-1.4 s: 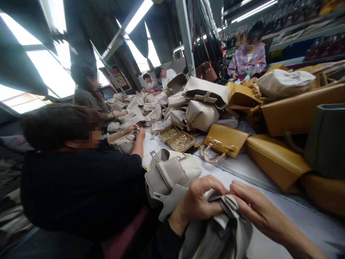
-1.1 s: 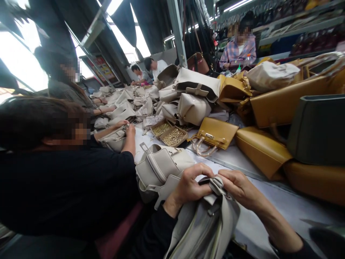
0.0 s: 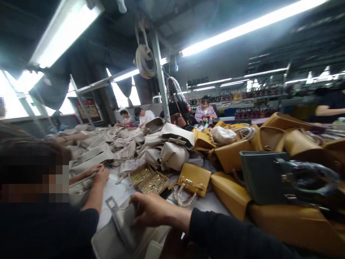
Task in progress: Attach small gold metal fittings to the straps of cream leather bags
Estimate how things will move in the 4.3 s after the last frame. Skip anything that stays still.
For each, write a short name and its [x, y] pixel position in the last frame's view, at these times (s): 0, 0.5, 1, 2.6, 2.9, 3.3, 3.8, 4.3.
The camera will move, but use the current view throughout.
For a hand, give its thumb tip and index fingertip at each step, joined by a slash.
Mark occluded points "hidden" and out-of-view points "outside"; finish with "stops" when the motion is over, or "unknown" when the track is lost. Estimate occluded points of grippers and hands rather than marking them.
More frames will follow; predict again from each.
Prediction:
cream leather bag with buckle strap: hidden [197, 240] outside outside outside outside [210, 244] [209, 246]
cream leather bag with base studs: [128, 232] [178, 139] [202, 158] [209, 159] stops
right hand: [133, 231]/[130, 207] [210, 122]/[215, 119] [201, 166]/[198, 154] outside/[218, 257] [218, 215]/[212, 218] [215, 212]/[209, 211] [214, 215]/[207, 209] [210, 210]/[208, 215]

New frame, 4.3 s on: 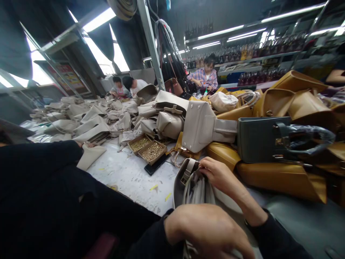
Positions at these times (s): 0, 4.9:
cream leather bag with buckle strap: [198, 194] [197, 207]
right hand: [200, 170]/[199, 174] [170, 156]/[173, 150]

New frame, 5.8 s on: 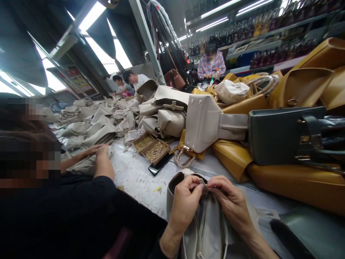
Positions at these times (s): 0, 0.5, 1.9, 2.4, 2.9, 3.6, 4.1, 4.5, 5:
cream leather bag with buckle strap: [208, 223] [211, 222] hidden hidden [194, 202] [208, 223] [209, 231] [204, 231] [196, 227]
small gold metal fitting: [205, 186] [207, 181] hidden hidden [207, 188] [208, 191] [209, 198] hidden hidden

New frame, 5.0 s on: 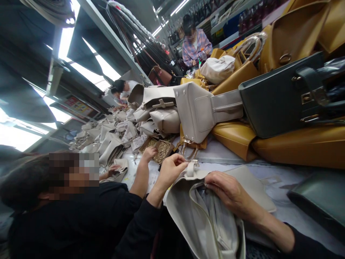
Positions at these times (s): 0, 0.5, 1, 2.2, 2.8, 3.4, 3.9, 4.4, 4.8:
cream leather bag with buckle strap: [208, 216] [215, 217] [213, 221] [202, 223] [210, 226] [208, 226] [205, 226] stops
left hand: [190, 163]/[186, 166] [188, 176]/[193, 163] [187, 163]/[186, 170] [183, 170]/[187, 169] [183, 174]/[178, 181] [181, 177]/[180, 180] [182, 178]/[181, 183] stops
right hand: [209, 185]/[207, 190] [208, 181]/[206, 184] [198, 181]/[200, 186] [192, 171]/[189, 174] [187, 191]/[188, 194] [187, 186]/[186, 188] [186, 184]/[187, 186] stops

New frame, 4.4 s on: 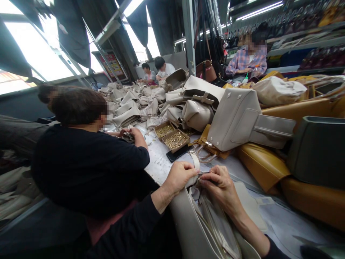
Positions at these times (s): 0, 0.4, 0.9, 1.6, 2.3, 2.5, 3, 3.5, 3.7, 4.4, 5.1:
cream leather bag with buckle strap: [208, 223] [208, 222] [206, 222] [207, 221] [207, 221] [205, 223] [203, 226] [197, 223] [195, 223] [195, 220] [200, 198]
left hand: [201, 171]/[196, 176] [200, 171]/[195, 176] [200, 170]/[196, 175] [199, 170]/[196, 175] [198, 171]/[196, 173] [194, 180]/[196, 171] [186, 177]/[191, 176] [177, 185]/[186, 182] [177, 188]/[184, 185] [178, 188]/[182, 186] [180, 185]/[184, 183]
right hand: [202, 179]/[200, 179] [200, 178]/[201, 180] [202, 176]/[205, 180] [200, 175]/[204, 179] [199, 175]/[198, 172] [200, 176]/[196, 173] [199, 180]/[192, 165] [196, 200]/[191, 210] [196, 200]/[190, 210] [187, 188]/[181, 184] [188, 150]/[184, 151]

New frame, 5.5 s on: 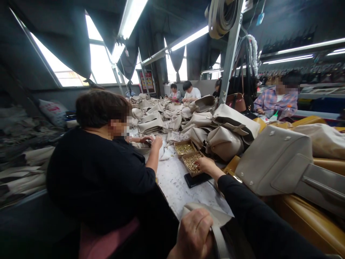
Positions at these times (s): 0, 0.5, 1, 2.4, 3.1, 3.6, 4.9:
cream leather bag with buckle strap: [218, 234] [211, 229] [213, 235] outside outside outside outside
small gold metal cap fitting: hidden [196, 163] [204, 161] [239, 229] [244, 224] hidden hidden
left hand: [207, 228]/[215, 225] [207, 229]/[214, 225] [207, 231]/[212, 226] [230, 233]/[242, 237] [235, 230]/[245, 236] [237, 228]/[247, 233] [238, 229]/[246, 234]
right hand: [196, 167]/[197, 164] [195, 167]/[197, 165] [205, 163]/[203, 162] [241, 228]/[240, 231] [243, 224]/[250, 236] [239, 220]/[251, 241] [238, 220]/[250, 237]

